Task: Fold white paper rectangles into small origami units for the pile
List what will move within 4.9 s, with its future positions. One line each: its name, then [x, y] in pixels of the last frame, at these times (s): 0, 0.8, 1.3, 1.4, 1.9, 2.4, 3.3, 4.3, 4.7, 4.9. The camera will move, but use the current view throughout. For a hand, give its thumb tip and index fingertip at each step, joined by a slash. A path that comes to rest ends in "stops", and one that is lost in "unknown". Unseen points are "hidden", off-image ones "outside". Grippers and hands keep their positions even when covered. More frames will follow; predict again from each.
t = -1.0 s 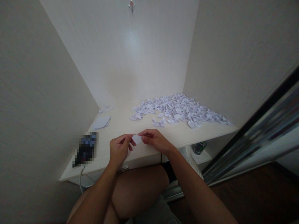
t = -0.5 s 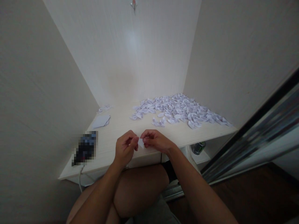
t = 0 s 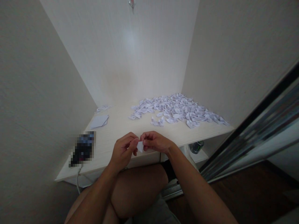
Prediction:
folded white paper unit: [140, 146] [138, 147] [138, 148] [138, 149] [137, 140] [137, 139] [139, 137] stops
left hand: [138, 139]/[139, 149] [134, 139]/[141, 146] [136, 140]/[144, 147] [136, 140]/[143, 146] [138, 140]/[138, 142] [140, 141]/[136, 141] [140, 139]/[139, 135] [138, 138]/[136, 133] [138, 138]/[137, 137] [138, 137]/[137, 137]
right hand: [142, 143]/[142, 142] [140, 142]/[144, 145] [141, 146]/[142, 145] [141, 146]/[142, 145] [140, 146]/[138, 136] [138, 142]/[138, 136] [140, 137]/[139, 136] [141, 137]/[139, 138] [140, 139]/[140, 141] [139, 139]/[140, 141]

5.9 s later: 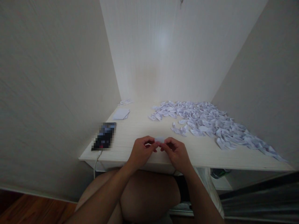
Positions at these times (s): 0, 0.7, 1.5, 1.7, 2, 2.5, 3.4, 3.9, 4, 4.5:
left hand: [162, 142]/[158, 146] [161, 142]/[159, 146] [159, 142]/[157, 149] [159, 143]/[157, 149] [160, 145]/[159, 150] [160, 141]/[159, 138] [159, 141]/[160, 139] [162, 146]/[159, 142] stops
right hand: [160, 143]/[162, 147] [158, 145]/[160, 149] [163, 141]/[163, 145] [163, 140]/[163, 144] [163, 139]/[163, 142] [162, 142]/[161, 136] [163, 140]/[161, 134] [160, 144]/[159, 141] [160, 144]/[160, 142] [160, 145]/[159, 144]

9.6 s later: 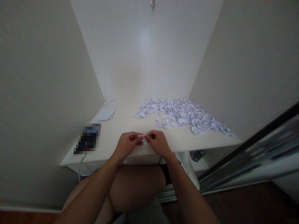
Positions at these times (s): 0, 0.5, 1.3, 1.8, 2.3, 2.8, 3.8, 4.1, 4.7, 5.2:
folded white paper unit: [143, 138] [143, 137] [139, 134] [140, 137] [141, 137] [134, 132] [138, 136] [137, 138] [138, 142] [140, 139]
left hand: [145, 136]/[144, 136] [143, 138]/[144, 133] [136, 132]/[139, 130] [139, 138]/[140, 137] [142, 135]/[140, 136] [136, 131]/[134, 131] [138, 138]/[135, 132] [137, 142]/[134, 136] [138, 144]/[133, 142] [137, 138]/[135, 135]
right hand: [145, 136]/[145, 139] [145, 135]/[144, 134] [142, 135]/[143, 136] [140, 138]/[143, 138] [141, 135]/[142, 138] [137, 137]/[135, 133] [140, 139]/[138, 133] [139, 141]/[138, 136] [140, 144]/[139, 142] [142, 139]/[142, 142]

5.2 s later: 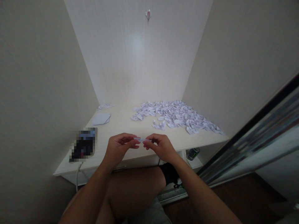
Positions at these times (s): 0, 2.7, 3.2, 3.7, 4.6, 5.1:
white paper rectangle: hidden [96, 118] [98, 104] [123, 113] [135, 117] [129, 119]
right hand: [144, 141]/[143, 144] [101, 123]/[103, 120] [103, 102]/[103, 103] [128, 112]/[128, 113] [132, 117]/[131, 118] [128, 120]/[126, 117]

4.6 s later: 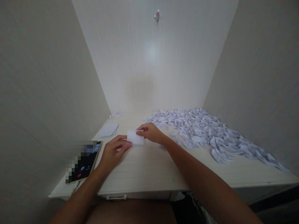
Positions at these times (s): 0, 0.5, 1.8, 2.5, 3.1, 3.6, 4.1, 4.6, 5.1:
white paper rectangle: [135, 138] [128, 140] [126, 142] [127, 143] [129, 145] [129, 145] [128, 146] [128, 146] [126, 140]
left hand: [131, 144]/[132, 144] [124, 140]/[124, 140] [121, 140]/[119, 136] [121, 140]/[120, 138] [124, 142]/[123, 141] [124, 142]/[122, 141] [124, 142]/[122, 142] [123, 142]/[121, 140] [122, 141]/[119, 137]
right hand: [136, 133]/[136, 134] [129, 138]/[129, 133] [129, 136]/[135, 137] [129, 137]/[131, 136] [131, 134]/[133, 137] [129, 142]/[128, 140] [128, 141]/[127, 141] [128, 142]/[131, 145] [127, 137]/[128, 139]

